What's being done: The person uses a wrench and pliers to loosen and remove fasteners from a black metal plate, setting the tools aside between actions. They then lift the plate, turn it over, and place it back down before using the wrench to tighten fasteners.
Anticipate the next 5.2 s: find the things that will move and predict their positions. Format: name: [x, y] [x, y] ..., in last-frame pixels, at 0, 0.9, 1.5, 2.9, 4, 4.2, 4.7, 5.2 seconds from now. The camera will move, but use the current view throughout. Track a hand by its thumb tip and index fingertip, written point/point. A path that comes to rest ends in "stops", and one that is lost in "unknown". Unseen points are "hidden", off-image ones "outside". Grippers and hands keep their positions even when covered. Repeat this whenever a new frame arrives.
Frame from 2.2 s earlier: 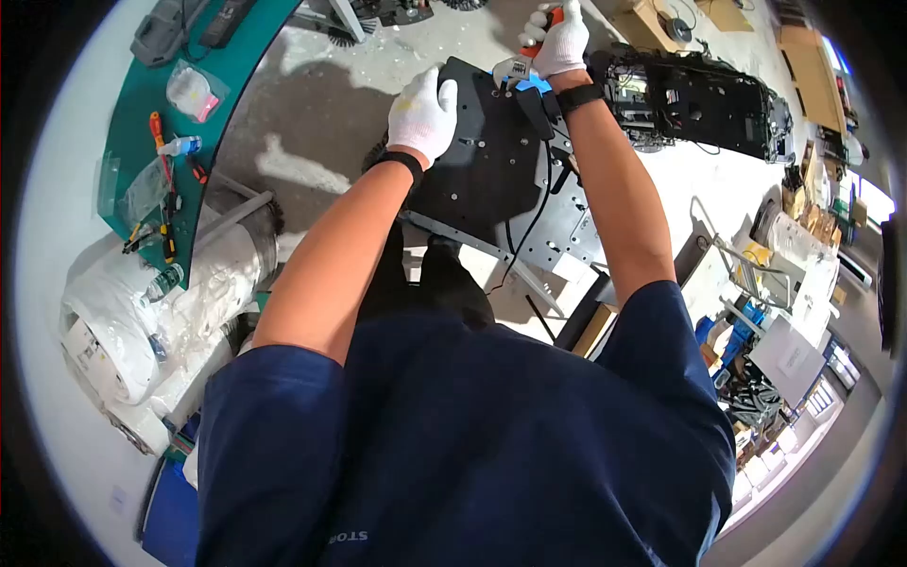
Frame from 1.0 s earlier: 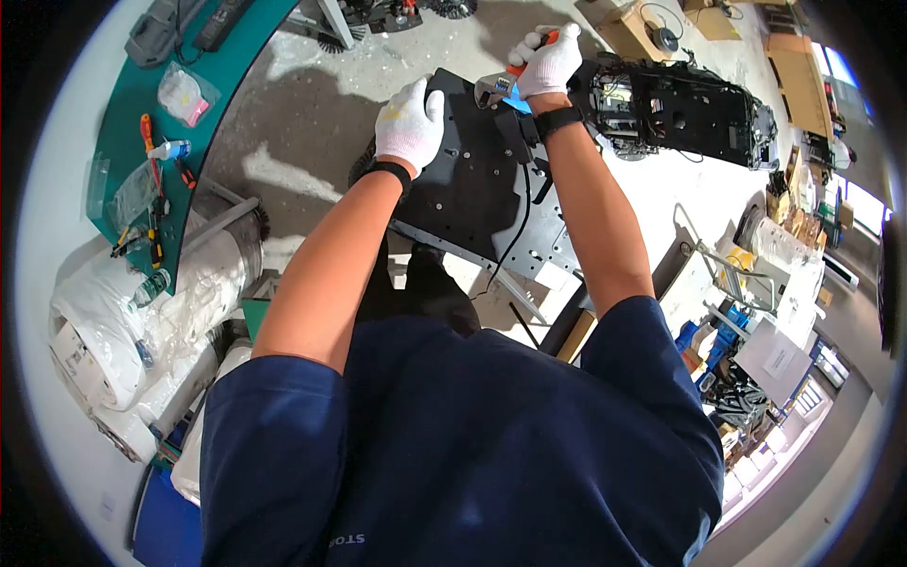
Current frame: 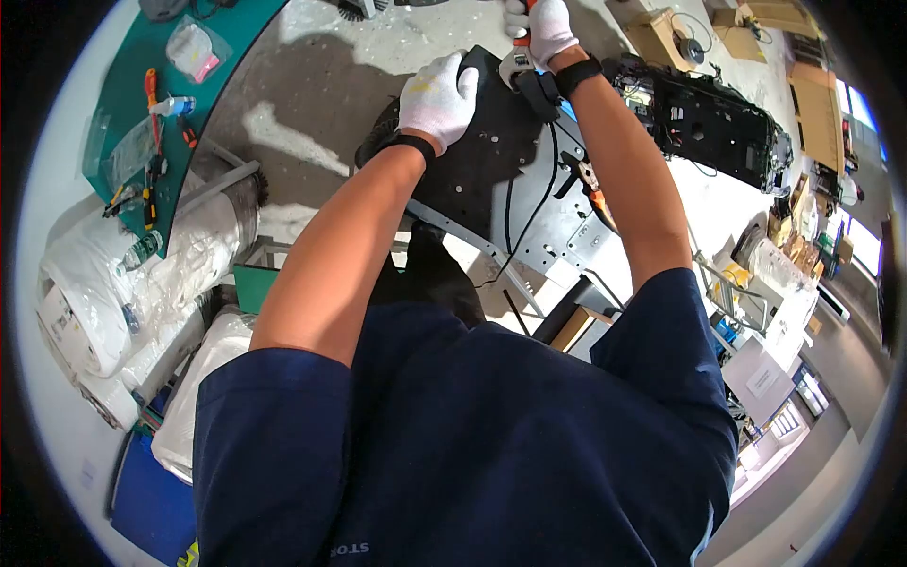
orange-handled adjustable wrench: [523, 37] [568, 66] [558, 50] [496, 32] [498, 131] [507, 139] [500, 142] [519, 157]
left hand: [472, 69]/[458, 54] [472, 69]/[460, 53] [473, 68]/[459, 53] [472, 70]/[460, 55] [455, 95]/[453, 111] [481, 118]/[482, 132] [492, 131]/[490, 133] [499, 132]/[497, 126]
right hand: outside [630, 44]/[595, 41] [618, 12]/[578, 18] outside/[481, 7] [427, 176]/[440, 171] [440, 185]/[448, 181] [482, 187]/[516, 176] [507, 196]/[516, 169]

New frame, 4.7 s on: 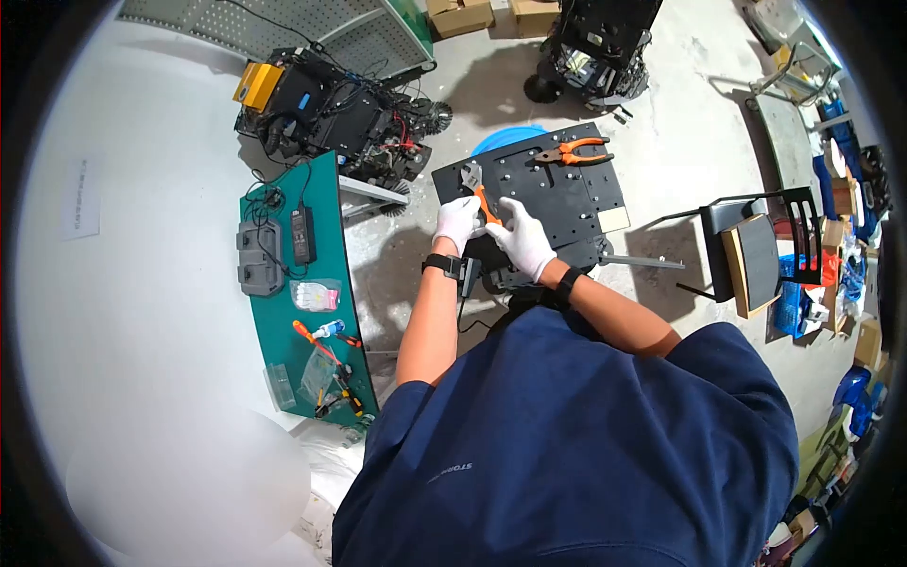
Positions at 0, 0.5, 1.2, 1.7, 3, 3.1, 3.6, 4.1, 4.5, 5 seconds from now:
orange-handled adjustable wrench: [482, 200] [494, 196] [507, 167] [500, 132] [459, 131] [458, 131] [459, 134] [494, 168] [517, 177] [462, 161]
left hand: [477, 199]/[481, 200] [476, 197]/[477, 195] [477, 185]/[460, 159] [478, 186]/[455, 158] [470, 180]/[443, 158] [469, 179]/[443, 158] [467, 178]/[445, 160] [457, 175]/[453, 161] [456, 176]/[451, 162] [474, 179]/[453, 160]
right hand: [490, 228]/[505, 205] [509, 218]/[505, 202] [536, 172]/[530, 163] [524, 116]/[525, 113] [429, 91]/[440, 86] [427, 89]/[438, 85] [423, 94]/[437, 98] [509, 179]/[522, 174] [524, 195]/[530, 187] [473, 159]/[466, 149]

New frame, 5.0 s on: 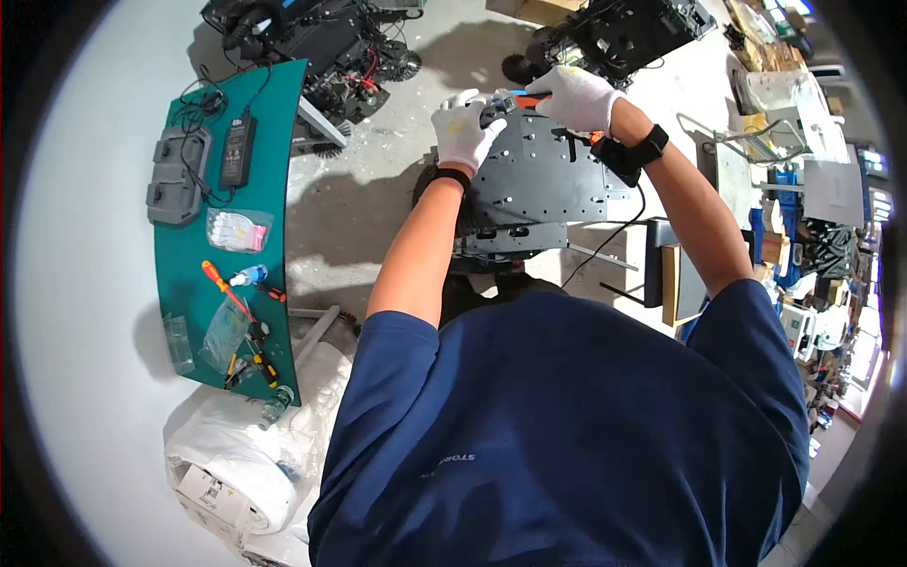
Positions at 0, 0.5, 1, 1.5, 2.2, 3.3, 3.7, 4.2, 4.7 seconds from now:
orange-handled adjustable wrench: [529, 102] [517, 109] [510, 117] [509, 114] [514, 110] [501, 68] [496, 78] [491, 91] [492, 97]
left hand: [503, 127]/[485, 99] [495, 117]/[486, 100] [497, 123]/[487, 105] [498, 125]/[486, 105] [482, 125]/[482, 84] [519, 94]/[494, 86] [502, 96]/[495, 85] [501, 102]/[480, 93] [504, 108]/[491, 87]
right hand: [548, 105]/[533, 92] [527, 111]/[519, 101] [515, 123]/[522, 125] [512, 120]/[518, 120] [542, 111]/[544, 102] [503, 47]/[508, 46] [494, 66]/[493, 45] [459, 77]/[487, 64] [481, 90]/[481, 88]

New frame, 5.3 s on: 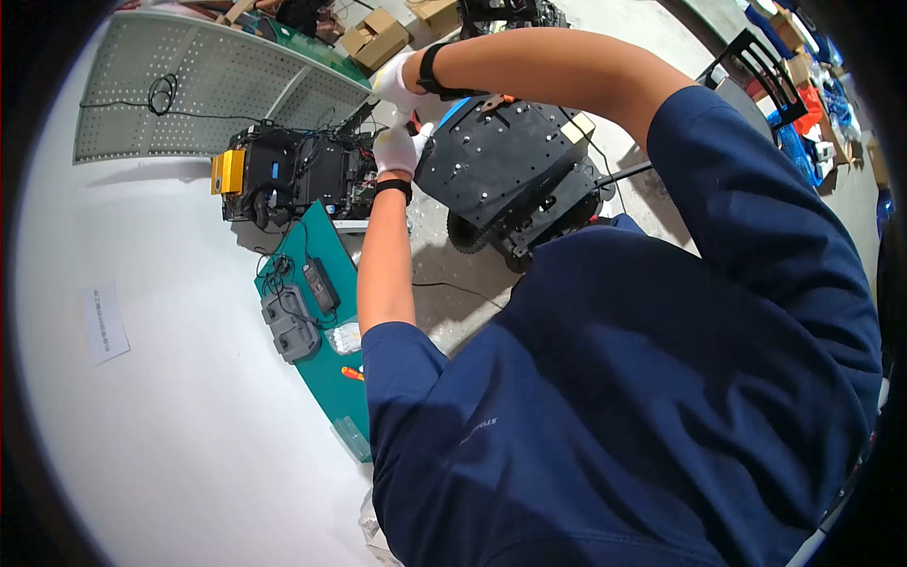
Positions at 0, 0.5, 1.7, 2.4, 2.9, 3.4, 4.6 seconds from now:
left hand: [431, 127]/[405, 130] [425, 126]/[408, 125] [406, 144]/[395, 153] [418, 149]/[411, 138] [427, 123]/[409, 127] [416, 141]/[404, 132] [392, 156]/[396, 146]
right hand: [410, 114]/[406, 99] [398, 103]/[391, 103] [364, 167]/[379, 147] [411, 143]/[403, 138] [403, 118]/[402, 105] [394, 118]/[395, 108] [385, 156]/[385, 151]

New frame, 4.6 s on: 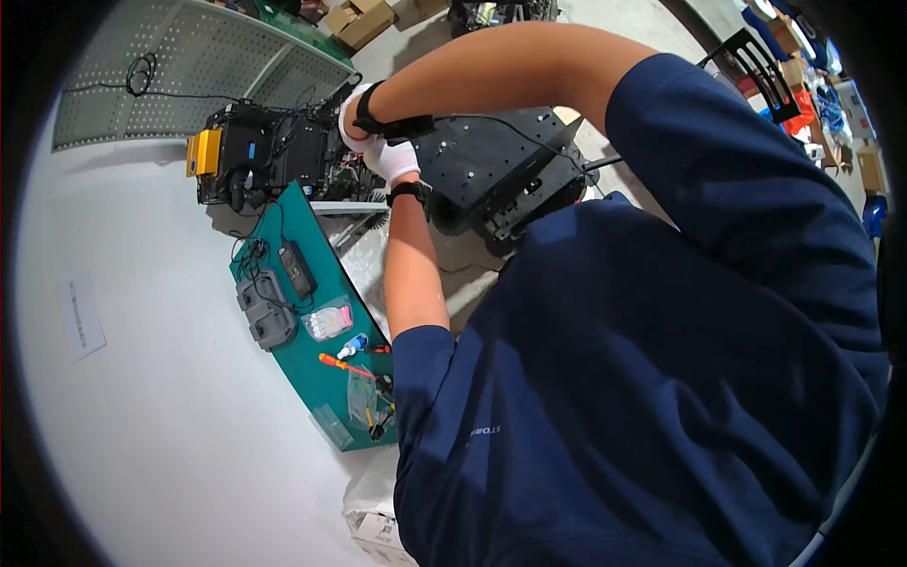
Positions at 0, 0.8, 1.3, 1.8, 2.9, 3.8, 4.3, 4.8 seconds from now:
orange-handled adjustable wrench: hidden hidden hidden [400, 98] [383, 128] hidden hidden [396, 125]
left hand: [375, 132]/[379, 122] [413, 140]/[404, 122] [422, 132]/[406, 120] [421, 109]/[400, 124] [412, 129]/[402, 128] [397, 129]/[389, 120] [400, 119]/[394, 105] [405, 138]/[401, 122]
right hand: [368, 132]/[368, 127] [396, 113]/[404, 100] [408, 110]/[399, 103] [401, 80]/[390, 77] [370, 123]/[358, 125] [389, 151]/[383, 142] [390, 146]/[381, 145] [401, 122]/[401, 114]

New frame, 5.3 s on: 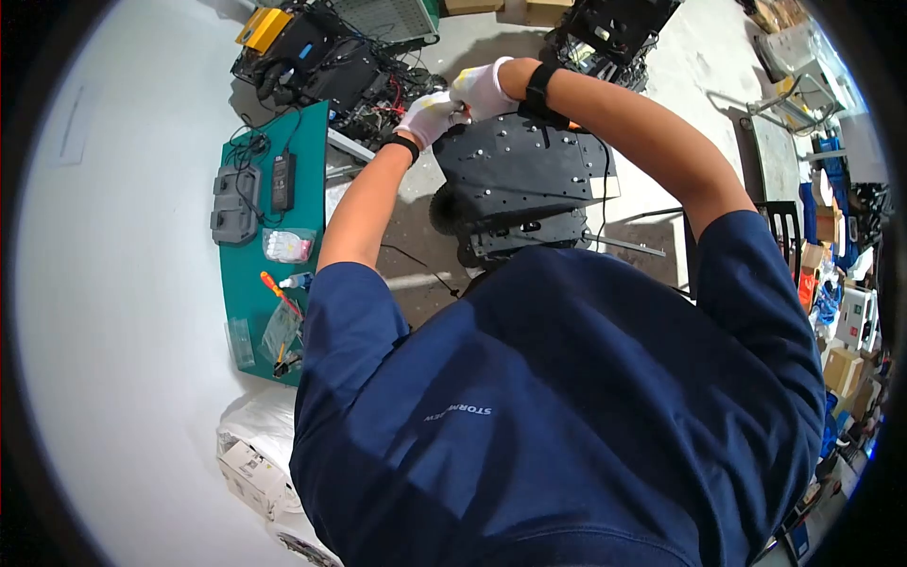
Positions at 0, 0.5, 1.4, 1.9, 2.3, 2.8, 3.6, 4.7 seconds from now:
orange-handled adjustable wrench: [465, 109] [472, 98] [467, 86] [442, 104] [447, 105] [449, 104] hidden [472, 90]
left hand: [469, 119]/[462, 109] [458, 112]/[459, 107] [454, 147]/[425, 153] [452, 144]/[420, 126] [462, 120]/[456, 104] [463, 115]/[459, 101] [447, 117]/[446, 109] [474, 109]/[460, 105]
right hand: [469, 118]/[469, 106] [489, 92]/[481, 77] [453, 79]/[465, 66] [441, 99]/[438, 80] [438, 94]/[438, 82] [413, 52]/[423, 69] [405, 92]/[422, 120] [496, 43]/[474, 67]

